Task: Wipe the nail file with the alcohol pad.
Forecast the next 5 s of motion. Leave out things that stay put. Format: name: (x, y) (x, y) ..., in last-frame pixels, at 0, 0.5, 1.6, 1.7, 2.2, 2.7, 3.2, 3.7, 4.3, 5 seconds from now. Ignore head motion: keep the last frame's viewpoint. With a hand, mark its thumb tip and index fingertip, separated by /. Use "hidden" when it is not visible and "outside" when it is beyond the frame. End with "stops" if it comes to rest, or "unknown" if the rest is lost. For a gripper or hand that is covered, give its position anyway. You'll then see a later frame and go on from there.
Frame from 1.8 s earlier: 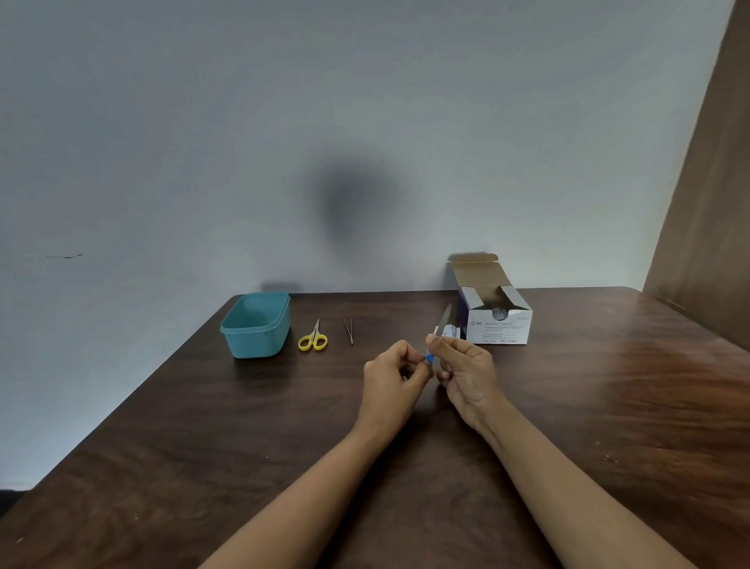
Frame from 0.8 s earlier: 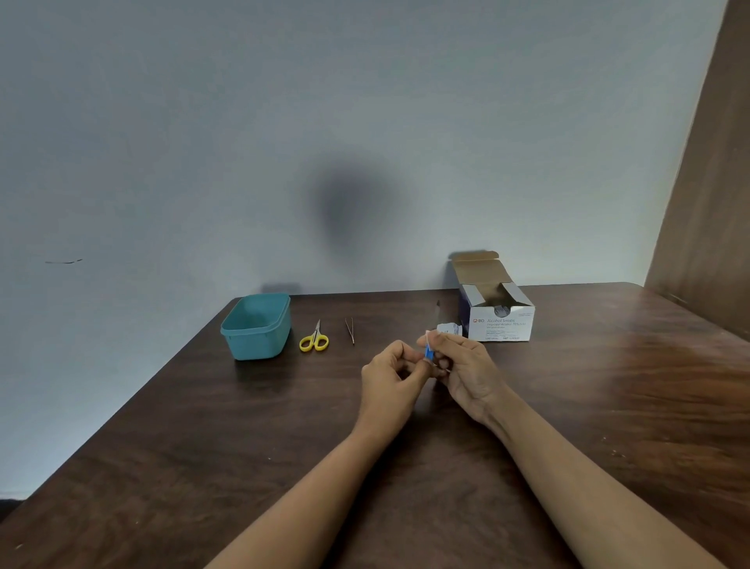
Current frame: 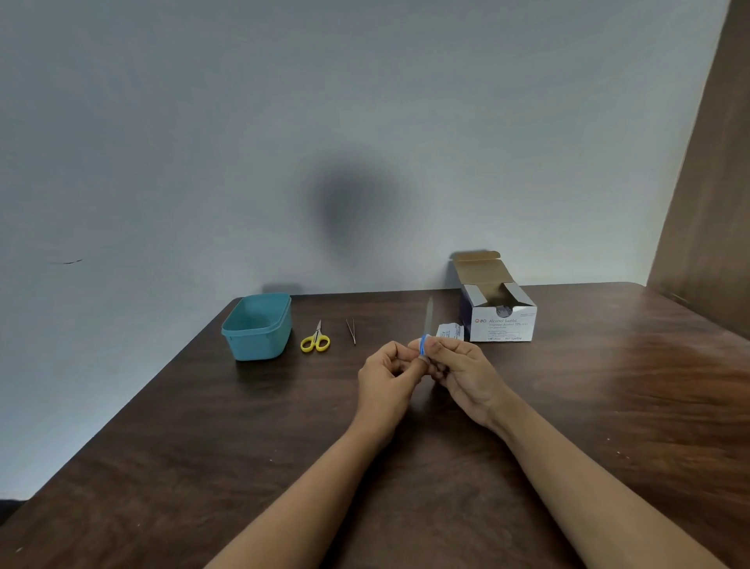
metal nail file with blue handle: (425, 332) (433, 328) (438, 324) (438, 324) (422, 326) (430, 329) stops
left hand: (426, 358)/(422, 364) (427, 353)/(436, 364) (430, 353)/(440, 363) (428, 353)/(438, 363) (420, 345)/(426, 361) (424, 349)/(424, 365) (426, 353)/(425, 365) (423, 357)/(425, 366) (426, 352)/(424, 367) (420, 348)/(423, 360)
right hand: (424, 341)/(408, 347) (430, 336)/(414, 340) (432, 330)/(417, 335) (431, 331)/(415, 333) (418, 347)/(404, 346) (419, 341)/(416, 348) (424, 342)/(415, 340) (422, 346)/(415, 339) (419, 343)/(413, 351) (419, 340)/(415, 350)

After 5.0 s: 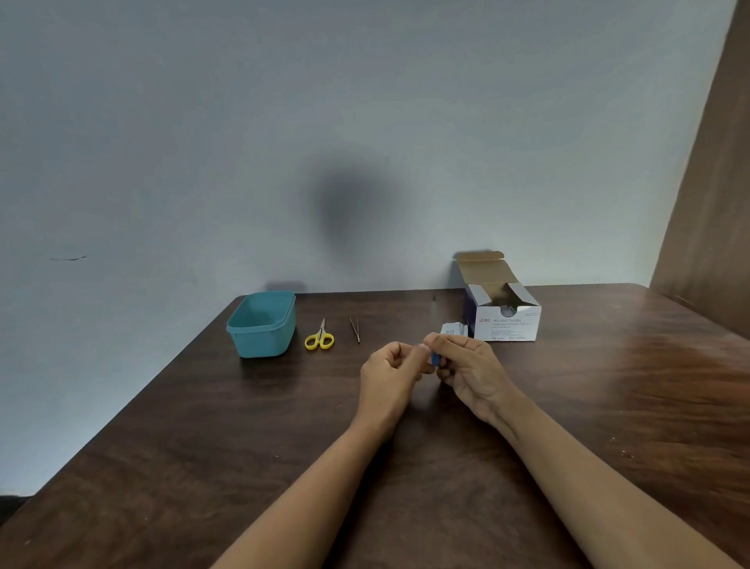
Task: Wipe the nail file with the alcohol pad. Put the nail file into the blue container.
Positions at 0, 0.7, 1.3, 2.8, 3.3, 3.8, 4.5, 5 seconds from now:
metal nail file with blue handle: (435, 331) (411, 349) (400, 344) (397, 342) (398, 341) (392, 337) (290, 288) (247, 297)
small white alcohol pad: (429, 343) (408, 363) (405, 366) (400, 367) (403, 364) (406, 362) (386, 334) (354, 322)
left hand: (425, 346)/(428, 358) (409, 341)/(417, 340) (400, 335)/(405, 332) (401, 334)/(400, 332) (399, 333)/(402, 331) (389, 327)/(392, 325) (287, 271)/(289, 274) (251, 285)/(231, 291)
right hand: (424, 338)/(420, 347) (402, 361)/(398, 370) (396, 364)/(397, 377) (393, 370)/(393, 369) (395, 366)/(395, 366) (398, 366)/(394, 368) (380, 335)/(380, 339) (348, 320)/(350, 318)

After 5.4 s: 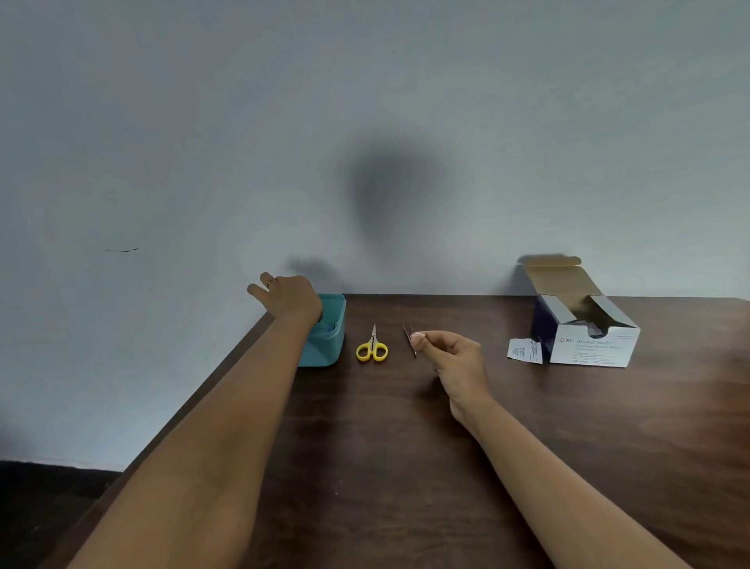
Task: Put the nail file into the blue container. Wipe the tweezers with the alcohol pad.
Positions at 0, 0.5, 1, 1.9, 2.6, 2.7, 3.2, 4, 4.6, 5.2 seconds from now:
small white alcohol pad: (416, 338) (419, 337) (458, 320) (456, 327) (503, 352) (506, 351) (503, 356) (496, 351) (511, 349) (512, 343)
metal tweezers: (409, 341) (409, 341) (417, 337) (436, 328) (473, 356) (479, 358) (488, 367) (486, 368) (493, 370) (498, 368)
left hand: (302, 316)/(298, 310) (313, 308)/(303, 302) (432, 329)/(404, 322) (427, 345)/(434, 350) (459, 373)/(467, 380) (463, 375)/(470, 381) (472, 379)/(477, 387) (469, 380)/(479, 388) (477, 383)/(480, 382) (482, 382)/(484, 385)
right hand: (412, 333)/(413, 335) (417, 331)/(417, 331) (457, 316)/(457, 313) (456, 324)/(467, 317) (500, 349)/(510, 355) (504, 348)/(516, 350) (505, 353)/(509, 349) (502, 355)/(500, 345) (504, 348)/(502, 351) (506, 346)/(505, 345)

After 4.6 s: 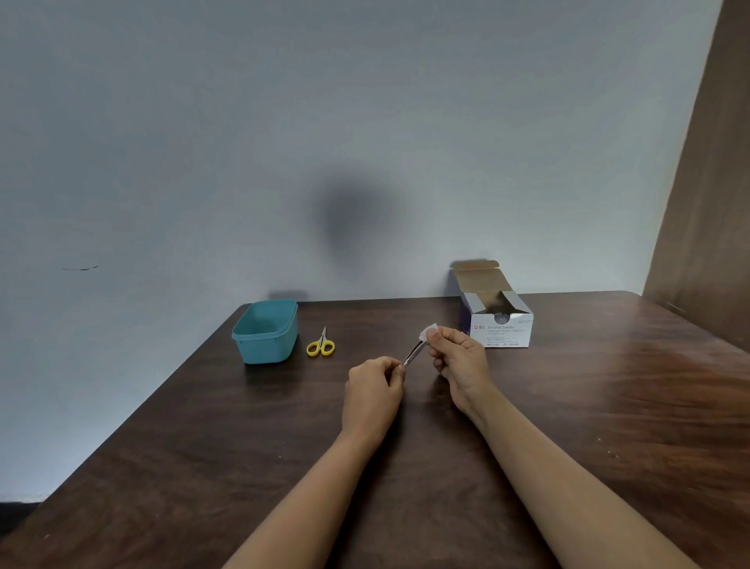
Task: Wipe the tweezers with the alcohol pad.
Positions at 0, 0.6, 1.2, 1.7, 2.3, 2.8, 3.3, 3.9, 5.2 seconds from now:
right hand: (424, 333)/(422, 335) (426, 331)/(426, 331) (430, 327)/(434, 332) (427, 327)/(427, 332) (421, 331)/(422, 333) (417, 333)/(420, 336) (414, 338)/(418, 340) (412, 346)/(415, 345) (428, 332)/(428, 328)

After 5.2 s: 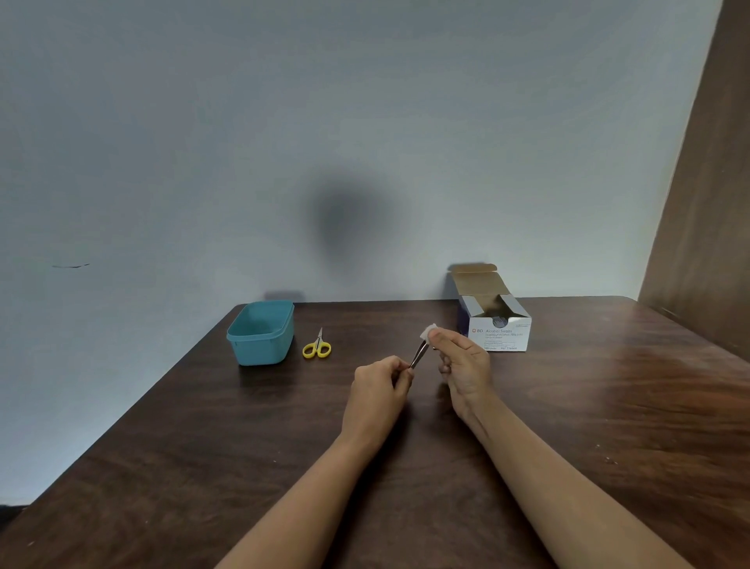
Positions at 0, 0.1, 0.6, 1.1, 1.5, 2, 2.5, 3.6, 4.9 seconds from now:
small white alcohol pad: (429, 333) (432, 333) (436, 334) (432, 332) (424, 335) (420, 340) (415, 344) (401, 355) (448, 331)
right hand: (426, 335)/(426, 331) (425, 333)/(429, 331) (435, 332)/(433, 330) (432, 329)/(425, 331) (421, 335)/(420, 333) (415, 341)/(418, 340) (410, 341)/(409, 349) (397, 351)/(395, 369) (447, 327)/(447, 331)

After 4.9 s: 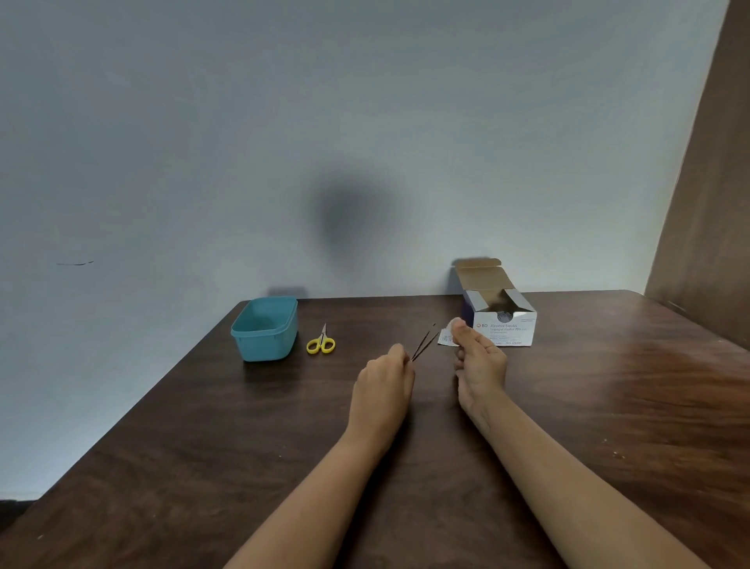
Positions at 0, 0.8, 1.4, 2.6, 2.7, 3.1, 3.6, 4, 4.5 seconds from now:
small white alcohol pad: (452, 326) (445, 328) (446, 327) (436, 326) (436, 325) (433, 328) (439, 324) stops
right hand: (452, 322)/(451, 326) (443, 330)/(442, 328) (444, 330)/(444, 328) (433, 326)/(435, 329) (435, 325)/(434, 330) (429, 333)/(424, 330) (432, 329)/(435, 328) (435, 330)/(430, 329) (437, 323)/(445, 336)

